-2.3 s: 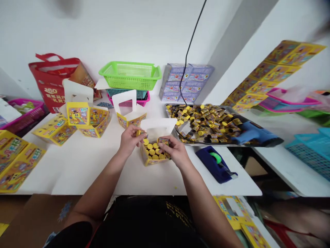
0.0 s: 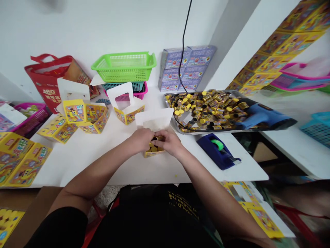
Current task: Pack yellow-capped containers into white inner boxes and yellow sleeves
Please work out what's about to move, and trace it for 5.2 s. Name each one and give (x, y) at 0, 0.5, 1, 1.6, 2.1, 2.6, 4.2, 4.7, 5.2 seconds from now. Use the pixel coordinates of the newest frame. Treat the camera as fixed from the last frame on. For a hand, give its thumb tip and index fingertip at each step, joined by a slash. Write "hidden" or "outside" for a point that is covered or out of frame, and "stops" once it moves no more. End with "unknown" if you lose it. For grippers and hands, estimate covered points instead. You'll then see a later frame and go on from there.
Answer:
yellow display box with white interior and window lid: (155, 144) (155, 144) (156, 140) (158, 141) (159, 140) (159, 142) (159, 141) (159, 142) (162, 142)
left hand: (147, 145)/(149, 142) (139, 126)/(136, 126) (136, 121)/(146, 131) (138, 123)/(146, 130) (142, 125)/(146, 131) (141, 125)/(146, 131) (144, 128)/(146, 131) stops
right hand: (150, 142)/(153, 137) (158, 144)/(153, 136) (150, 146)/(148, 137) (180, 116)/(180, 110) (178, 115)/(176, 110) (180, 109)/(185, 106) (190, 116)/(190, 116) (191, 120)/(191, 118) (175, 104)/(178, 105)

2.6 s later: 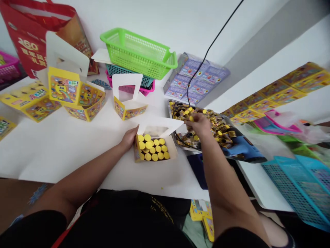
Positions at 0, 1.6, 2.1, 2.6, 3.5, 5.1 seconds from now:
yellow-capped container: hidden hidden hidden (181, 111) (146, 153) (152, 160)
right hand: (183, 120)/(189, 118) (190, 130)/(189, 129) (187, 132)/(188, 131) (177, 112)/(179, 114) (143, 154)/(145, 153) (188, 132)/(188, 135)

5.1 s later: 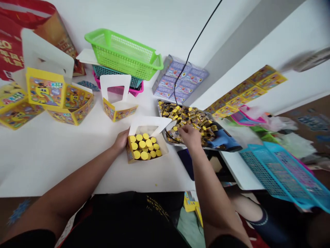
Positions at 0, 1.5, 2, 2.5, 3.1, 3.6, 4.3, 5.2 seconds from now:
yellow-capped container: hidden hidden hidden hidden (184, 118) (174, 146) (168, 146) (154, 139)
right hand: (176, 129)/(177, 132) (186, 126)/(190, 126) (180, 128)/(184, 126) (176, 129)/(178, 127) (178, 121)/(182, 122) (167, 155)/(167, 151) (175, 159)/(180, 156) (175, 155)/(179, 154)

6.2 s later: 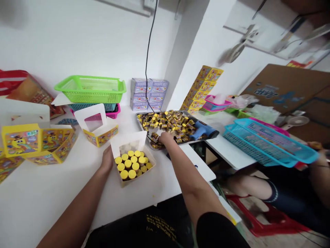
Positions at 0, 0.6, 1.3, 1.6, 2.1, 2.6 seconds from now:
yellow-capped container: hidden hidden hidden (154, 137) (154, 139) (145, 149)
left hand: (117, 144)/(118, 147) (118, 145)/(119, 149) (120, 147)/(121, 150) stops

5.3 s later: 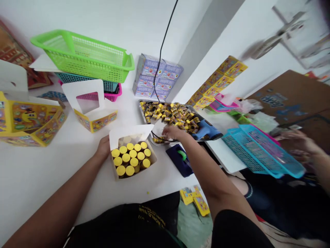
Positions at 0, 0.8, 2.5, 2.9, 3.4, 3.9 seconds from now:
yellow display box with white interior and window lid: (132, 158) (132, 158) (129, 170) stops
yellow-capped container: (164, 136) (155, 156) hidden hidden hidden hidden
left hand: (120, 139)/(118, 139) (121, 139)/(119, 140) (117, 197)/(105, 157) (118, 199)/(106, 177) (134, 187)/(129, 190) (98, 170)/(94, 162)
right hand: (168, 139)/(163, 136) (151, 159)/(156, 155) unknown

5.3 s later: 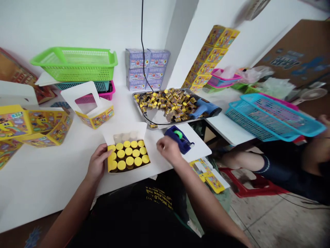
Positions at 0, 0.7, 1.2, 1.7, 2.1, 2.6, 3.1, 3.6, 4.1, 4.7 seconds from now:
yellow display box with white interior and window lid: (128, 155) (130, 155) (133, 157) (132, 157) (131, 158) (128, 158) (125, 159) (121, 159) (122, 158) (125, 156)
left hand: (112, 151)/(110, 145) (112, 151)/(113, 150) (131, 180)/(126, 150) (131, 171)/(132, 148) (130, 174)/(132, 148) (126, 171)/(129, 148) (121, 183)/(111, 143) (121, 176)/(113, 163) (118, 176)/(110, 164) (116, 171)/(113, 159)
right hand: (157, 143)/(158, 145) (142, 147)/(141, 139) (140, 157)/(138, 147) (139, 173)/(137, 148) (138, 169)/(135, 152) (139, 164)/(134, 150) (134, 163)/(130, 152) (127, 164)/(115, 155) (126, 169)/(117, 163) (129, 168)/(119, 163)

